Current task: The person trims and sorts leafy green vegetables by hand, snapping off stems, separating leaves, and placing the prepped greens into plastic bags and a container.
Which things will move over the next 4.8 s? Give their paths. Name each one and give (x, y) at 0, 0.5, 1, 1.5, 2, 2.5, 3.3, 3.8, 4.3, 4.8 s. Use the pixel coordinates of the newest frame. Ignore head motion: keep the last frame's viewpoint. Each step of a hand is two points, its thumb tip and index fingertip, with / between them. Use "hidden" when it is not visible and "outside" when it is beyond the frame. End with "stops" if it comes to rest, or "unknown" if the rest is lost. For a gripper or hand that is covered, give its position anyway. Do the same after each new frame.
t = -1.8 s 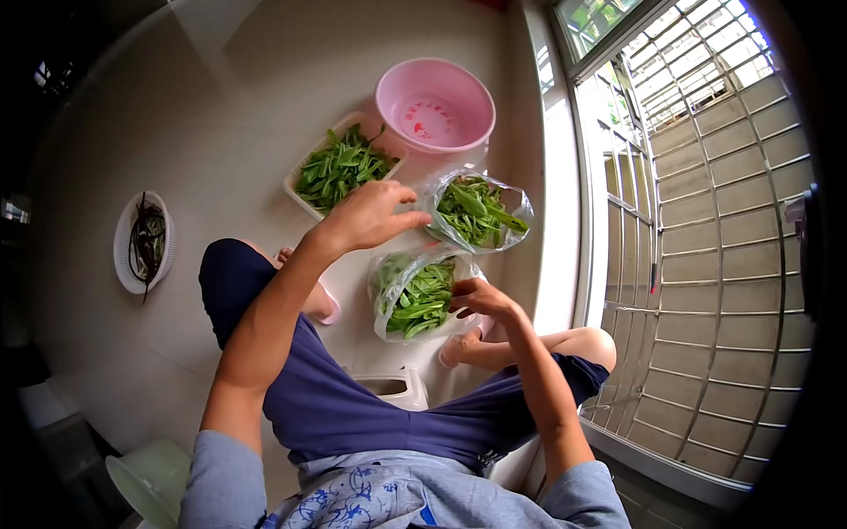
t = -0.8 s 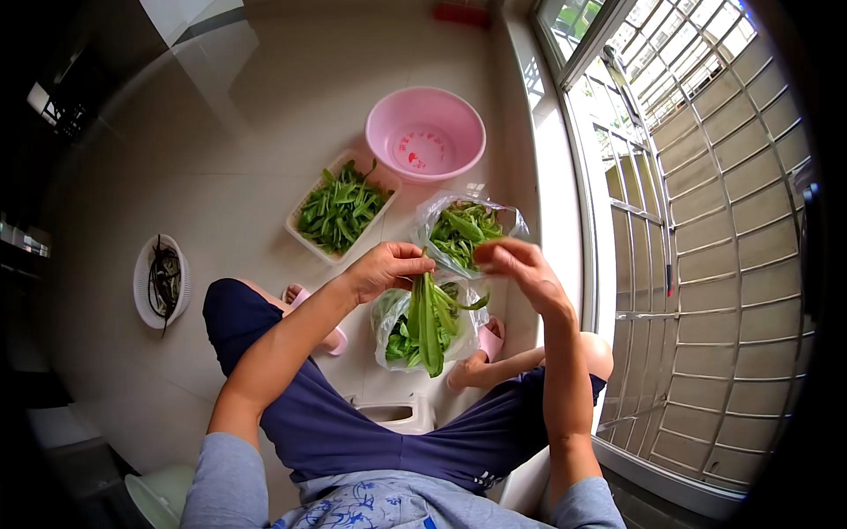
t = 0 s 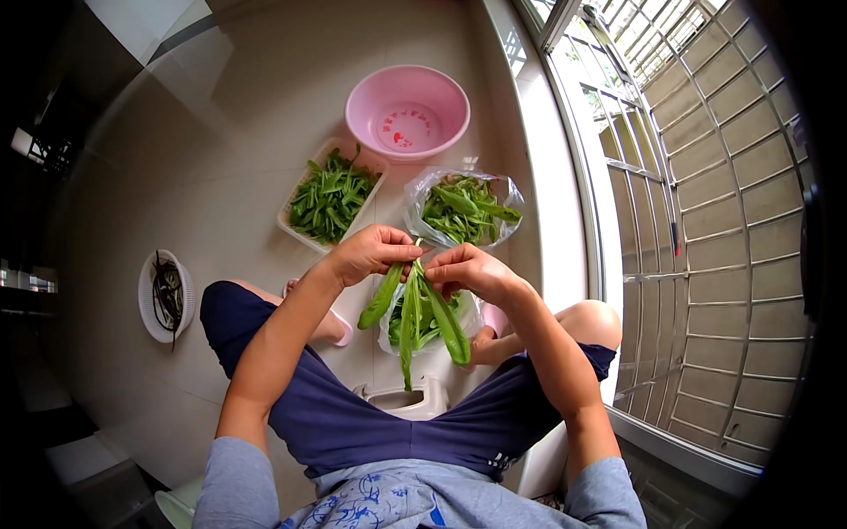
large stalk with long green leaves: (414, 299) (418, 298) (412, 296) (425, 294) (440, 280) (434, 279) (437, 275) (448, 253) (443, 243) (440, 264)
left hand: (416, 251)/(414, 258) (416, 250)/(410, 259) (408, 240)/(417, 249) (409, 235)/(420, 245) (414, 234)/(425, 240) (410, 233)/(419, 240) (403, 236)/(413, 242) (413, 227)/(424, 232) (408, 219)/(418, 221) (415, 232)/(425, 236)
right hand: (430, 273)/(424, 281) (433, 271)/(431, 281) (446, 242)/(442, 252) (427, 270)/(420, 275) (438, 244)/(431, 251) (434, 248)/(428, 261) (449, 281)/(448, 277) (462, 242)/(460, 244) (480, 231)/(485, 228) (445, 253)/(447, 254)

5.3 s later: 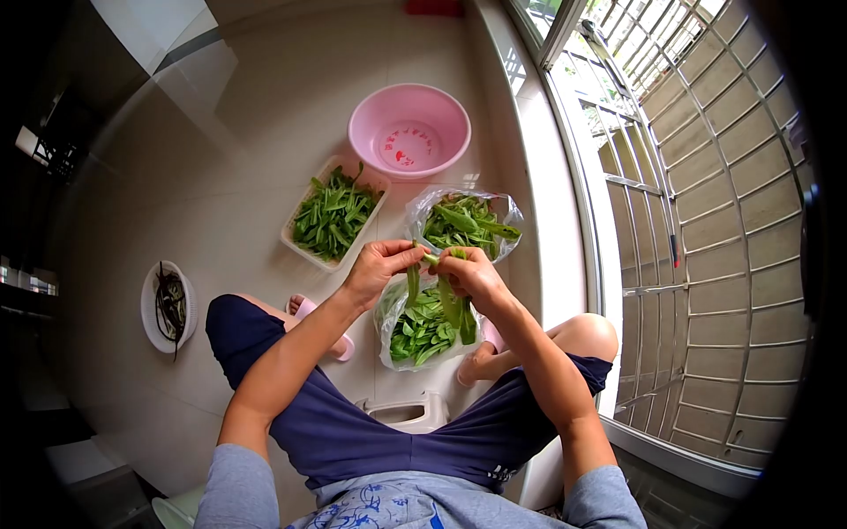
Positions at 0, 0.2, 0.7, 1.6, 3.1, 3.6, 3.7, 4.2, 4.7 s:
large stalk with long green leaves: (443, 283) (442, 281) (426, 282) (523, 262) hidden hidden hidden hidden hidden
left hand: (417, 251)/(427, 254) (410, 244)/(421, 247) (403, 237)/(416, 239) (451, 191)/(453, 197) (183, 214)/(189, 204) (295, 225)/(308, 224) (347, 249)/(357, 256) (377, 350)/(375, 343) (383, 341)/(372, 333)
right hand: (438, 269)/(433, 276) (455, 245)/(451, 256) (419, 263)/(424, 271) (562, 235)/(551, 246) (383, 189)/(379, 189) (451, 290)/(443, 294) (456, 319)/(449, 313) (474, 332)/(482, 306) (465, 330)/(475, 309)

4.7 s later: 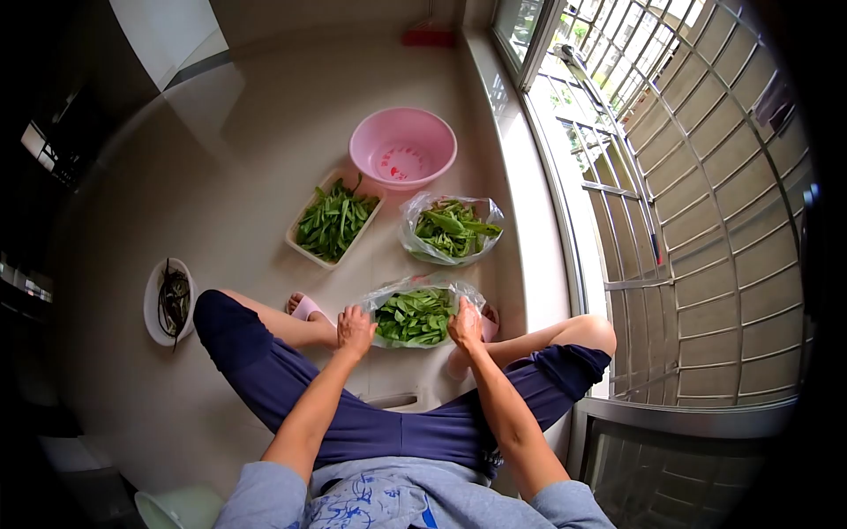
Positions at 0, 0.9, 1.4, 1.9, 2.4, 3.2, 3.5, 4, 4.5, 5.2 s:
clear plastic bag of greens with red print: (416, 315) (413, 316) (415, 313) (406, 312) (410, 319) (408, 297) stops
left hand: (377, 327)/(367, 319) (370, 305)/(375, 306) (369, 298)/(377, 303) (364, 327)/(353, 315) (358, 339)/(364, 334) (360, 276)/(366, 297) (368, 274)/(369, 300) (362, 278)/(368, 284) (380, 275)/(375, 267) (382, 268)/(377, 268)
right hand: (453, 316)/(462, 297) (456, 307)/(462, 305) (465, 292)/(460, 291) (443, 306)/(442, 305) (461, 321)/(457, 321) (452, 305)/(456, 292) (452, 278)/(448, 283) (445, 279)/(435, 288) (445, 277)/(447, 286) (445, 277)/(453, 278)

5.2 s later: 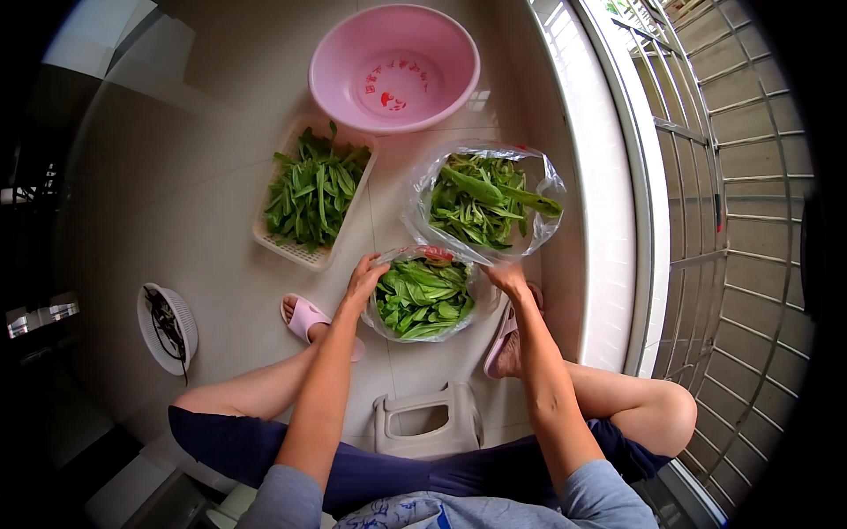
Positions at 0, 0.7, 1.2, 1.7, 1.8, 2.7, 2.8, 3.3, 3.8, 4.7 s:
small green leaf sprig: hidden hidden hidden hidden (456, 297) (463, 412) (457, 431) (455, 428) (460, 429) (521, 416)
left hand: (388, 264)/(382, 255) (430, 351)/(440, 339) (424, 363)/(436, 350) (415, 353)/(417, 335) (402, 341)/(401, 323) (404, 430)/(413, 424) (412, 435)/(421, 428) (425, 444)/(431, 438) (427, 450)/(437, 452) (438, 415)/(445, 413)
right hand: (476, 262)/(486, 256) (488, 310)/(484, 294) (478, 322)/(481, 315) (462, 300)/(460, 299) (457, 295)/(455, 299) (497, 412)/(488, 405) (479, 435)/(474, 423) (461, 453)/(456, 450) (476, 437)/(469, 432) (546, 402)/(539, 396)

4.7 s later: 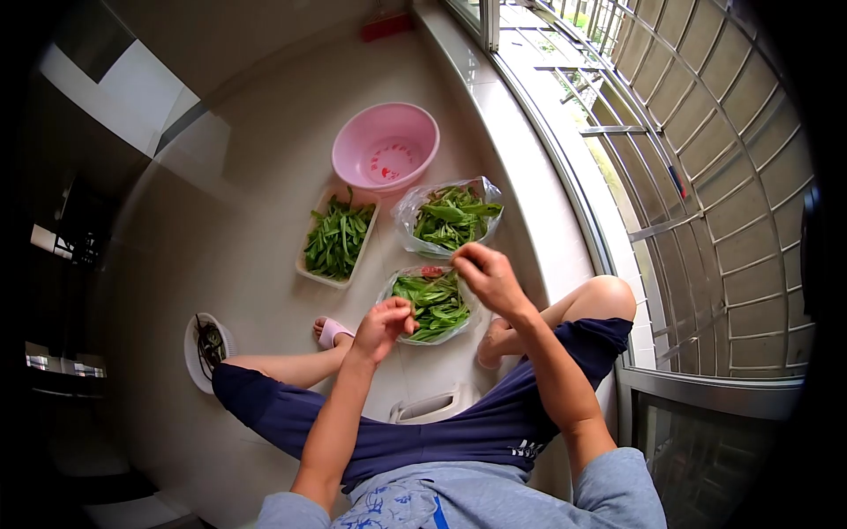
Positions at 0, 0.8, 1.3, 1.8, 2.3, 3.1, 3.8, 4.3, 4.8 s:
small green leaf sprig: (450, 279) (425, 277) (324, 231) hidden hidden hidden hidden hidden hidden
small stalk with narrow green leaves: hidden hidden hidden hidden hidden (417, 287) (404, 305) (394, 308) (402, 311)
left hand: (405, 309)/(410, 308) (301, 287)/(300, 279) (271, 285)/(266, 270) (282, 290)/(277, 274) (308, 282)/(304, 274) (316, 292)/(314, 277) (387, 289)/(392, 281) (369, 279)/(371, 279) (382, 302)/(384, 302)
right hand: (460, 260)/(458, 263) (426, 258)/(422, 257) (317, 230)/(321, 232) (386, 276)/(387, 281) (452, 319)/(449, 309) (424, 283)/(425, 284) (421, 298)/(416, 294) (446, 283)/(432, 265) (437, 269)/(431, 269)

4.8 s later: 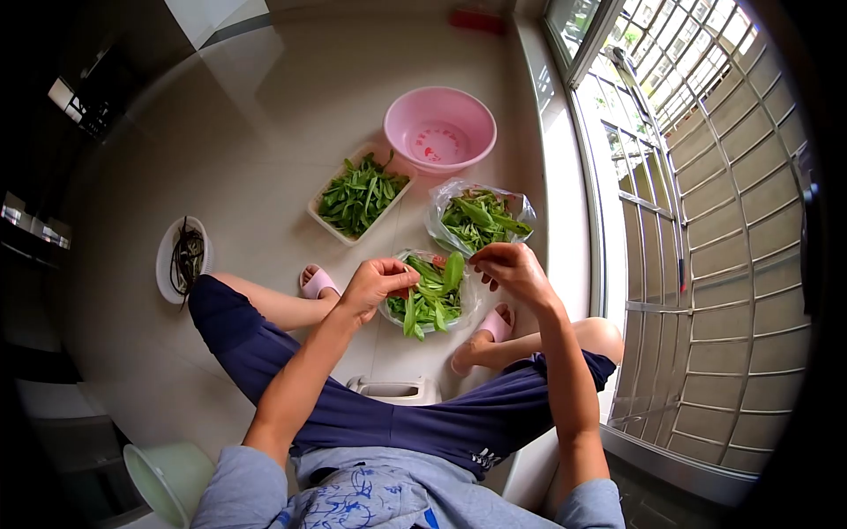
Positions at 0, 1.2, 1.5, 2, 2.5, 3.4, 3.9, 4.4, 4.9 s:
small stalk with narrow green leaves: (430, 291) (441, 318) (434, 321) (436, 320) (431, 311) (421, 304) (421, 304) (466, 277) (499, 253)
left hand: (415, 275)/(415, 276) (427, 300)/(431, 293) (427, 299)/(429, 295) (428, 296)/(430, 293) (421, 284)/(426, 279) (411, 270)/(412, 268) (407, 269)/(408, 266) (415, 278)/(418, 272) (454, 244)/(458, 234)
right hand: (481, 264)/(474, 262) (457, 291)/(453, 296) (444, 303)/(442, 310) (443, 311)/(438, 316) (467, 271)/(461, 277) (431, 305)/(433, 310) (432, 310)/(430, 307) (461, 277)/(459, 275) (515, 257)/(513, 250)

